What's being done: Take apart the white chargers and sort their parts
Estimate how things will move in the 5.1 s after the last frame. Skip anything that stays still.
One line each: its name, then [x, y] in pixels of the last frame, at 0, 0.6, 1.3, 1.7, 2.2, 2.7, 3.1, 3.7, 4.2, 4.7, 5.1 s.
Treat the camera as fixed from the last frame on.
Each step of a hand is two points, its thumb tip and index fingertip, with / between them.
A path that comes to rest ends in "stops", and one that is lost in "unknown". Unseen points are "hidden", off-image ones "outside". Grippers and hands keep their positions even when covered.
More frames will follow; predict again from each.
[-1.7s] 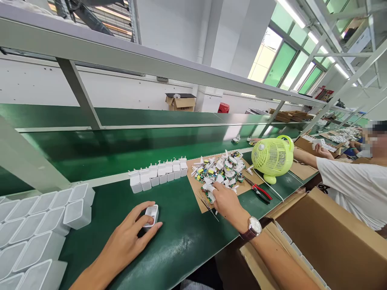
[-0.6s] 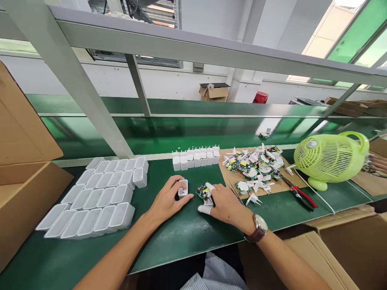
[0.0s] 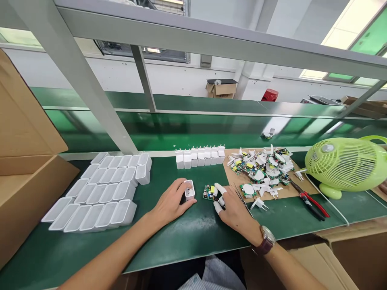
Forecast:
white charger shell: [189, 189] [185, 186] [181, 184] [182, 184] [182, 184] [184, 185] [186, 187] [177, 187] [185, 184] stops
circuit board with white plug: [211, 193] [195, 173] [191, 182] [190, 183] [190, 182] [191, 182] [192, 185] [176, 182] [183, 179] [182, 183] [182, 182]
left hand: [193, 199]/[191, 188] [187, 198]/[183, 173] [183, 191]/[181, 170] [183, 191]/[182, 170] [184, 190]/[183, 170] [186, 192]/[185, 171] [188, 196]/[188, 173] [182, 185]/[179, 168] [187, 191]/[173, 167] [182, 183]/[184, 178] [181, 183]/[184, 180]
right hand: [219, 201]/[214, 186] [202, 179]/[199, 166] [200, 189]/[192, 173] [199, 190]/[192, 172] [200, 189]/[194, 170] [200, 190]/[194, 171] [197, 192]/[194, 171] [190, 197]/[182, 189] [195, 192]/[185, 187] [193, 192]/[185, 181] [193, 191]/[189, 184]

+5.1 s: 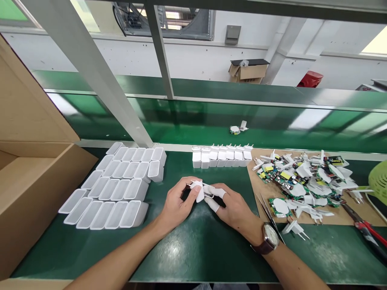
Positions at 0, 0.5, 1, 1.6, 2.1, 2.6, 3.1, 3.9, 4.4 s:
white charger shell: [199, 193] [198, 191] [208, 195] [206, 194] [206, 195] [194, 184] [186, 161] hidden hidden
circuit board with white plug: [198, 187] [196, 185] [206, 183] [206, 186] [204, 188] [193, 176] [186, 153] hidden hidden
circuit board with white plug: [237, 129] [237, 129] [237, 129] [237, 129] [237, 129] [237, 129] [237, 129] [225, 116] [238, 189]
left hand: [197, 188]/[200, 183] [196, 187]/[199, 183] [213, 210]/[202, 182] [208, 204]/[210, 193] [210, 204]/[210, 199] [195, 189]/[193, 188] [192, 150]/[183, 149] [237, 128]/[233, 109] [216, 162]/[219, 131]
right hand: [211, 199]/[207, 190] [208, 200]/[200, 191] [214, 189]/[205, 190] [205, 206]/[212, 177] [203, 208]/[208, 174] [201, 207]/[205, 178] [201, 207]/[197, 185] [197, 211]/[196, 206] [199, 225]/[195, 220]

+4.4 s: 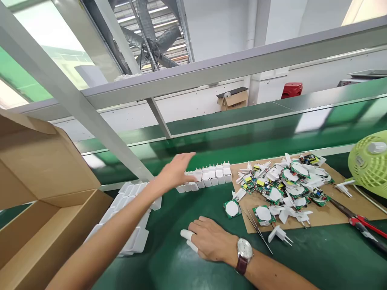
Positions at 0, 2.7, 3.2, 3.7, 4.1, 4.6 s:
bunch of white chargers: [188, 184] [55, 220] [50, 217] [43, 212] stops
left hand: [198, 183]/[197, 158] [76, 223]/[71, 221] unknown

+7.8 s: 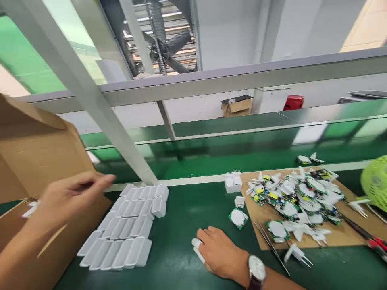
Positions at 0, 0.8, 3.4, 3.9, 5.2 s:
bunch of white chargers: [233, 182] [219, 190] [77, 208] stops
white charger shell: [158, 207] [158, 207] [158, 207] [160, 209] [200, 218]
circuit board with white plug: [306, 160] [306, 160] [306, 160] [306, 160] [225, 174]
left hand: [113, 178]/[110, 189] [216, 199]/[222, 185] [60, 210]/[57, 214] [164, 216]/[163, 213] [202, 227]/[202, 203]
right hand: [201, 260]/[201, 252] [201, 251]/[202, 247] [214, 254]/[206, 260] [208, 248]/[204, 242] [227, 180]/[220, 173]

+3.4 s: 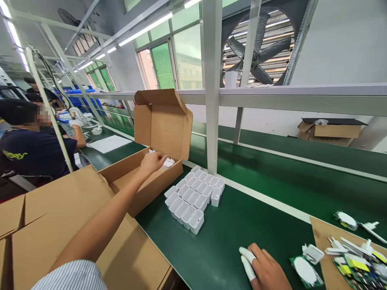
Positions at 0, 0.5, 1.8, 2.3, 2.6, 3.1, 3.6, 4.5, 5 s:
circuit board with white plug: [307, 268] [307, 268] [307, 268] [307, 268] [286, 246] [297, 218] [302, 224] [274, 244] [278, 229]
white charger shell: [216, 197] [218, 193] [255, 225] stops
circuit board with white plug: [349, 221] [349, 221] [295, 199] [350, 269] [353, 271] stops
left hand: [169, 157]/[166, 158] [222, 201]/[222, 198] [254, 236]/[265, 214] [260, 238]/[266, 209] [258, 240]/[265, 209] [256, 240]/[256, 208] [254, 241]/[256, 208] [256, 244]/[256, 208] [256, 238]/[254, 204]
right hand: [258, 271]/[247, 268] [258, 259]/[254, 251] [301, 209]/[292, 196] [346, 287]/[326, 260] [280, 274]/[272, 257] [278, 224]/[280, 207] [300, 230]/[289, 214] [288, 257]/[273, 233] [287, 240]/[287, 219]

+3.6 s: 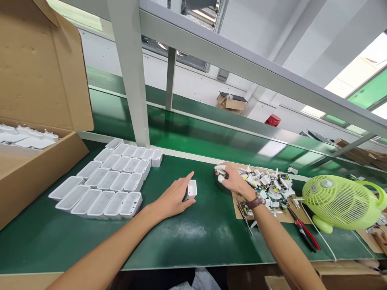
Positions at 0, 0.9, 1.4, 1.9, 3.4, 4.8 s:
circuit board with white plug: [221, 172] [206, 193] [213, 179] [207, 180] [206, 182] [199, 186]
left hand: [193, 199]/[193, 173] [195, 201]/[193, 173] [195, 196]/[192, 170] [193, 193]/[194, 168] [195, 195]/[198, 170] [200, 194]/[201, 181]
right hand: [221, 176]/[214, 169] [215, 197]/[205, 186] [216, 187]/[217, 172] [211, 193]/[211, 175] [208, 194]/[207, 178] [204, 194]/[200, 183]

